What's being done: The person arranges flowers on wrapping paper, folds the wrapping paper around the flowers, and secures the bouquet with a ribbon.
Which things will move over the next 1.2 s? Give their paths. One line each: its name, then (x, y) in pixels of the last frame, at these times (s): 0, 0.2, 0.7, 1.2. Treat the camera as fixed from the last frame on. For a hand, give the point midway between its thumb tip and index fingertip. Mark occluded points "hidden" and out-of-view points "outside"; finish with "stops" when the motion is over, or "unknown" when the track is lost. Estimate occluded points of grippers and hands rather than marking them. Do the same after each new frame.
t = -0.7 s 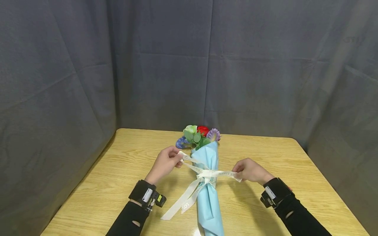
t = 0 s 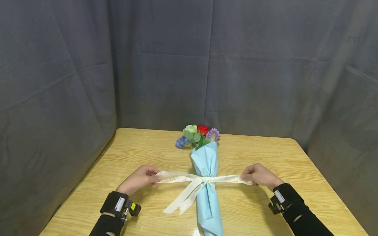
left hand: (164, 173) (159, 178) (156, 177) (154, 176)
right hand: (240, 175) (244, 177) (255, 182) (255, 184)

